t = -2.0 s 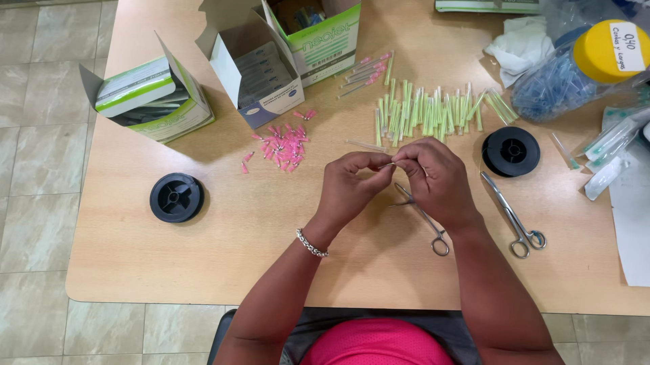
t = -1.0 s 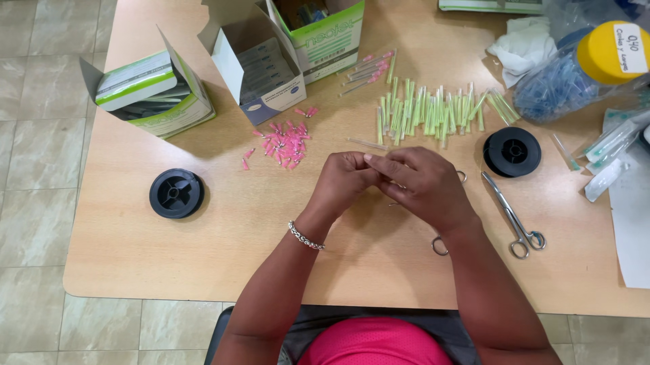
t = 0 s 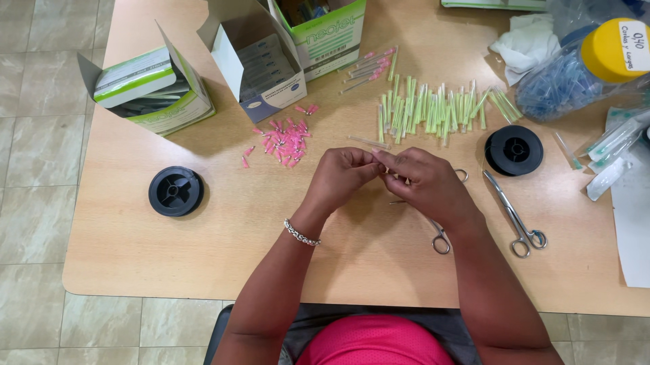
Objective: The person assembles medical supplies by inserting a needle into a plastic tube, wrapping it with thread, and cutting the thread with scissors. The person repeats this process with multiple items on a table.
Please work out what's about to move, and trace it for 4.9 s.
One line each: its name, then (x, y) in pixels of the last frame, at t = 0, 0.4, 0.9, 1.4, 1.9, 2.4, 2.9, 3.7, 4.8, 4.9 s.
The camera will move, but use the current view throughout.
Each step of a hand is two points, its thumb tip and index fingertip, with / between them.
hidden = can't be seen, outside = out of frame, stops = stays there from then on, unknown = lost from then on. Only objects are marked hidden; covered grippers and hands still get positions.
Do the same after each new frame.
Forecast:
clear plastic needle tube: (369, 141) (369, 141) (369, 141) (369, 141) (369, 141) (369, 141) (365, 139) (366, 154) (383, 160) (383, 160)
needle wrapped with green thread: (385, 168) (380, 167) (380, 165) (373, 166) (378, 170) (401, 154) (403, 153) (391, 166) (399, 159) (399, 159)
left hand: (381, 168)/(383, 168) (373, 174)/(376, 170) (375, 173)/(376, 169) (376, 175)/(377, 170) (377, 178)/(375, 170) (353, 140)/(354, 129) (357, 147)/(361, 141) (387, 169)/(384, 168) (384, 164)/(399, 149) (384, 164)/(399, 149)
right hand: (387, 175)/(376, 153) (385, 175)/(373, 158) (381, 188)/(371, 144) (378, 180)/(372, 164) (383, 175)/(378, 169) (408, 153)/(404, 150) (409, 151)/(408, 150) (396, 165)/(393, 162) (406, 158)/(408, 156) (405, 159)/(406, 158)

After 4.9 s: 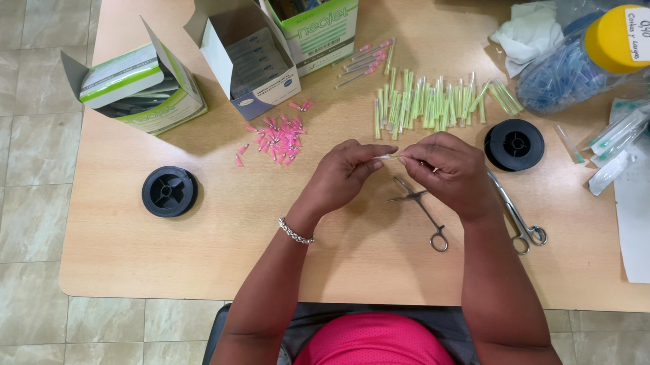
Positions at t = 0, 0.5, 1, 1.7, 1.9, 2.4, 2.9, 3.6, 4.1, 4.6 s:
clear plastic needle tube: (378, 157) (379, 160) (382, 159) (382, 155) (382, 157) (383, 162) (383, 169) (384, 170) (381, 165) (387, 160)
needle wrapped with green thread: (395, 156) (393, 158) (391, 158) (391, 151) (394, 153) (393, 159) (394, 168) (391, 170) (387, 169) (389, 157)
left hand: (380, 161)/(395, 145) (385, 162)/(395, 151) (383, 159)/(391, 158) (377, 154)/(388, 159) (377, 156)/(393, 154) (384, 162)/(388, 162) (388, 173)/(392, 170) (390, 174)/(393, 167) (385, 169)/(394, 151) (384, 164)/(390, 157)
right hand: (401, 156)/(402, 155) (398, 157)/(398, 159) (393, 157)/(389, 153) (402, 158)/(410, 122) (399, 157)/(399, 133) (397, 169)/(394, 145) (396, 172)/(392, 158) (395, 174)/(392, 166) (390, 173)/(388, 167) (390, 157)/(395, 148)

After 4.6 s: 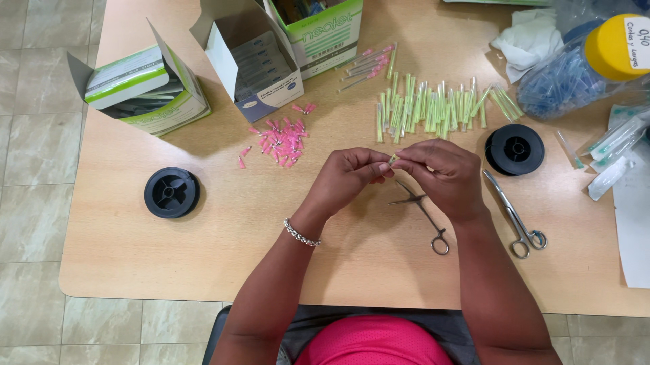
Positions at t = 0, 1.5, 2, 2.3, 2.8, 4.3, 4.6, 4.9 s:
black spool of green thread: (514, 149) (514, 149) (514, 149) (514, 149) (514, 149) (521, 138) (481, 138) (447, 155)
clear plastic needle tube: (390, 163) (466, 127) (460, 125) hidden hidden hidden hidden hidden
needle wrapped with green thread: (392, 160) (467, 125) (461, 122) hidden hidden hidden hidden hidden
needle with pink hub: hidden hidden hidden (404, 136) (402, 156) (363, 187) stops
clear plastic needle tube: hidden hidden hidden (403, 137) (395, 159) hidden (335, 164) (335, 164)
left hand: (386, 167)/(393, 160) (362, 98)/(368, 81) (360, 87)/(354, 91) (390, 146)/(397, 135) (388, 175)/(391, 178) (363, 151)/(361, 138) (408, 185)/(404, 156) (404, 180)/(409, 161)
right hand: (393, 160)/(398, 151) (465, 117)/(474, 114) (462, 114)/(470, 112) (428, 125)/(425, 126) (407, 150)/(418, 167) (497, 149)/(556, 116) (452, 171)/(518, 121) (424, 183)/(478, 137)

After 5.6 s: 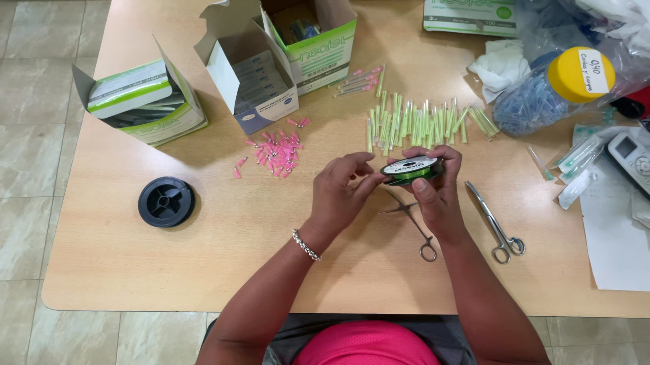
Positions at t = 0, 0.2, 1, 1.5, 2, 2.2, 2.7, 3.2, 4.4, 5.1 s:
black spool of green thread: (412, 170) (407, 172) (422, 175) (417, 177) (442, 165) (442, 162) (477, 148) (503, 143) (448, 257) (519, 190)
length of thin green thread: hidden hidden hidden hidden (392, 165) (388, 159) (379, 139) (389, 135) (226, 199) hidden
left hand: (383, 174)/(372, 157) (384, 175)/(385, 168) (383, 175)/(380, 163) (388, 183)/(380, 168) (377, 171)/(376, 165) (363, 162)/(358, 156) (314, 135)/(310, 134) (307, 132)/(313, 127) outside (79, 190)/(68, 185)
right hand: (416, 180)/(430, 157) (420, 177)/(423, 159) (434, 184)/(442, 163) (426, 191)/(437, 168) (432, 172)/(464, 159) (427, 170)/(465, 157) (465, 157)/(495, 145) (482, 151)/(496, 135) (431, 262)/(457, 233) (488, 195)/(506, 179)

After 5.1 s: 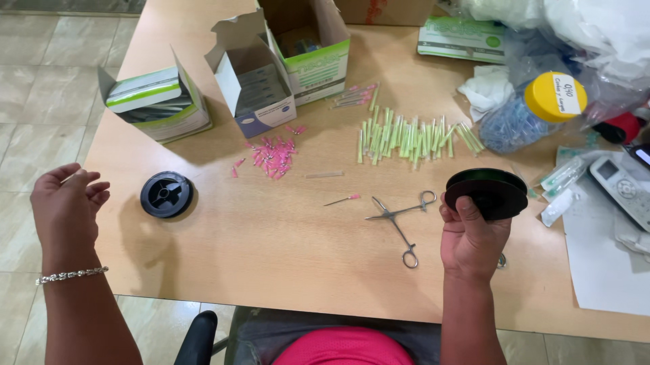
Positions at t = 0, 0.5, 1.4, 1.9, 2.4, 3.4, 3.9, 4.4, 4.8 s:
black spool of green thread: (485, 194) (474, 210) (493, 187) stops
steel scissors: (501, 258) (501, 258) (501, 258) (480, 233) (488, 248) (493, 243) (486, 246) stops
needle with pink hub: (342, 200) (342, 200) (342, 200) (342, 200) (342, 200) (342, 200) (342, 200) (345, 190) (347, 182)
length of thin green thread: hidden hidden (468, 208) (465, 210) (467, 210) (469, 210) (425, 181) (381, 170) (408, 161)
left hand: (89, 174)/(80, 169) (448, 226)/(438, 183) (463, 223)/(450, 221) (455, 223)/(447, 220) (450, 218)/(445, 222) (463, 212)/(458, 218) (421, 186)/(425, 181) (380, 172)/(385, 168) (358, 194)/(357, 180)
right hand: (458, 198)/(478, 186) (444, 209)/(476, 201) (495, 189)/(521, 203) (489, 268)/(494, 258) (504, 287)/(505, 283) (477, 274)/(479, 272) (487, 283)/(503, 276) (371, 185)/(376, 162) (411, 162)/(412, 158)

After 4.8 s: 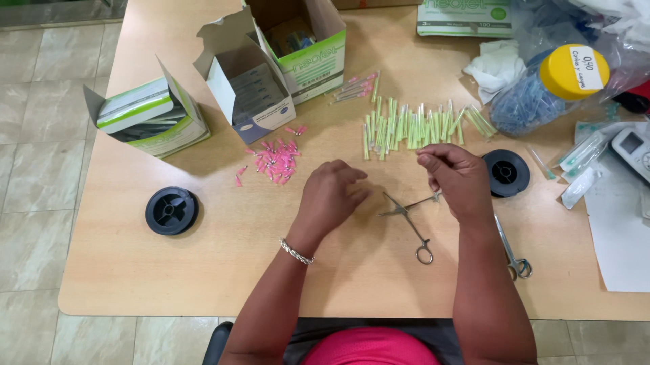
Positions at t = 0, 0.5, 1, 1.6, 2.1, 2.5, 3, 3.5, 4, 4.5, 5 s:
needle with pink hub: (354, 180) (356, 168) (350, 164) (354, 166) (355, 165) (353, 164) (344, 158) (344, 158) (349, 160) (345, 158) (387, 187)
length of thin green thread: (417, 155) (427, 154) (371, 181) (374, 181) (369, 181) (371, 180) (365, 178) (365, 178) (369, 180) (368, 182) (385, 177)
left hand: (367, 193)/(365, 178) (358, 167)/(353, 151) (341, 155)/(340, 143) (343, 155)/(341, 147) (344, 155)/(342, 147) (337, 152)/(336, 144) (330, 149)/(326, 141) (329, 148)/(325, 140) (334, 152)/(332, 143) (335, 153)/(314, 137) (388, 194)/(390, 182)
right hand: (421, 156)/(422, 151) (429, 150)/(433, 146) (381, 183)/(383, 182) (386, 182)/(384, 186) (378, 181)/(376, 188) (366, 191)/(383, 166) (371, 181)/(373, 176) (369, 184)/(373, 180) (368, 189)/(384, 171) (367, 184)/(373, 182) (378, 179)/(382, 167)

